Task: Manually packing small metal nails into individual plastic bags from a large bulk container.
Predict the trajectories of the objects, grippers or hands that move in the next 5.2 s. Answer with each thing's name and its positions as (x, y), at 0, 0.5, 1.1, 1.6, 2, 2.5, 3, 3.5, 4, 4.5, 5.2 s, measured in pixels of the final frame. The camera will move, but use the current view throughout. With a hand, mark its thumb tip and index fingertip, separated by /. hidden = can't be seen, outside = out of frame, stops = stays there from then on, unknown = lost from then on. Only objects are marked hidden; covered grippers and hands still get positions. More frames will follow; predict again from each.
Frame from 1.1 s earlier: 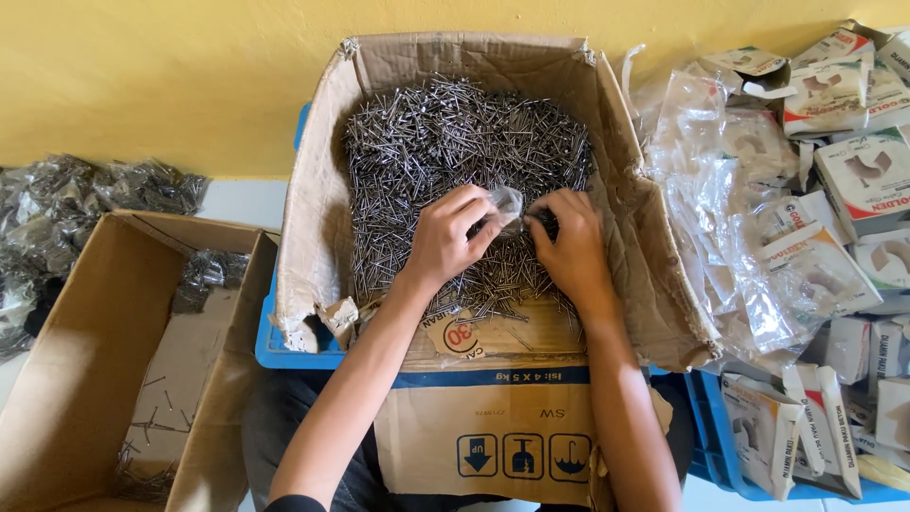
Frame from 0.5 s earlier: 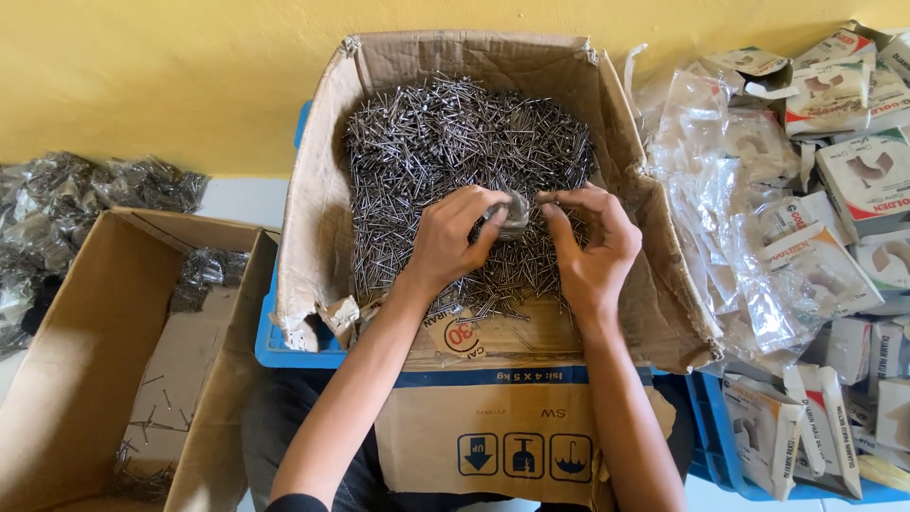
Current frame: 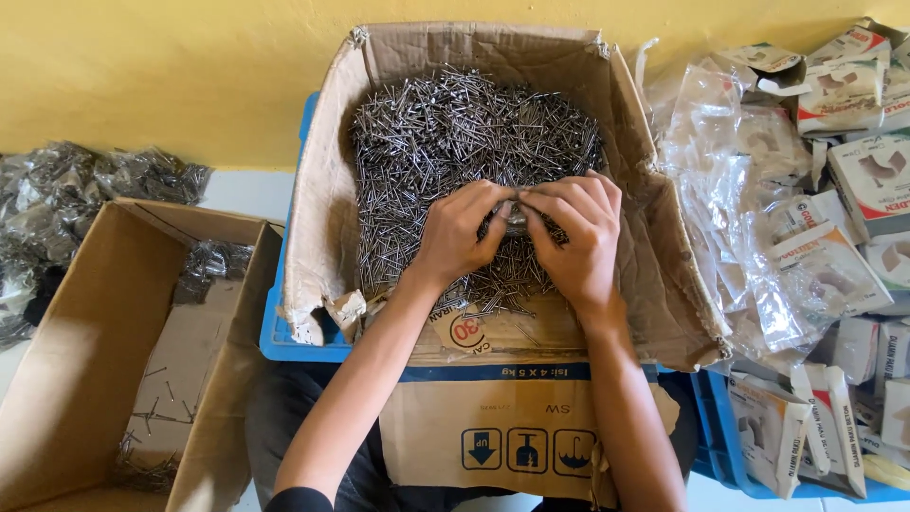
left hand: (510, 205)/(517, 199) (529, 241)/(515, 218) (530, 227)/(520, 208) (515, 212)/(519, 204) (522, 216)/(523, 205) (527, 217)/(526, 202) (522, 223)/(523, 199) (540, 249)/(519, 216) (506, 203)/(506, 209) (519, 235)/(520, 195) (522, 236)/(520, 196)
right hand: (523, 204)/(521, 201) (542, 237)/(539, 210) (548, 231)/(537, 218) (555, 201)/(572, 206) (551, 199)/(569, 202) (538, 207)/(542, 209) (522, 217)/(516, 214) (553, 235)/(555, 218) (546, 227)/(547, 222) (543, 220)/(543, 218) (544, 215)/(544, 213)

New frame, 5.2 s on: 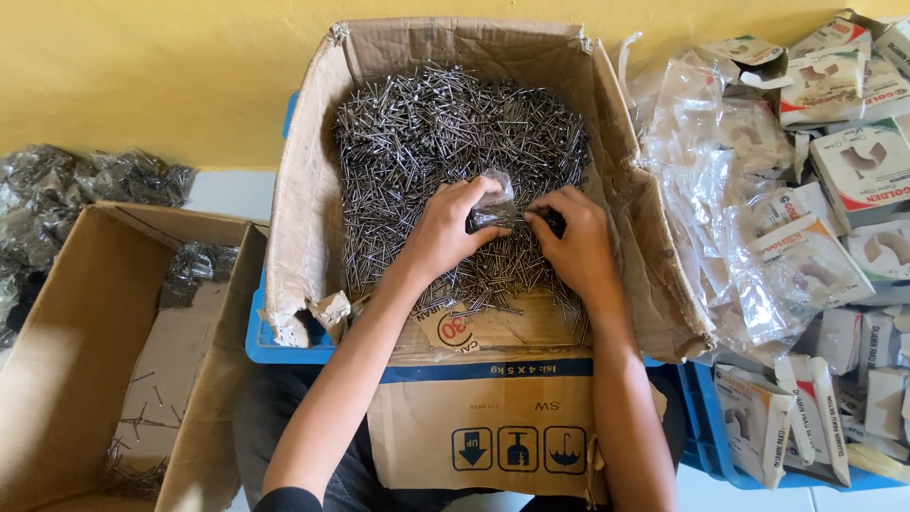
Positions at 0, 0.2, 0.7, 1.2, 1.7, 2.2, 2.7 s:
pinch of small metal nails: hidden hidden (528, 209) (539, 191) (504, 184) hidden hidden
left hand: (506, 232)/(504, 193) (505, 231)/(502, 181) (512, 235)/(505, 184) (490, 199)/(495, 196) (495, 204)/(500, 190) (486, 198)/(497, 191) (478, 196)/(493, 193)
right hand: (528, 212)/(527, 209) (527, 213)/(527, 211) (530, 207)/(531, 204) (548, 190)/(547, 187) (510, 185)/(510, 186) (526, 208)/(501, 198) (499, 230)/(496, 226)

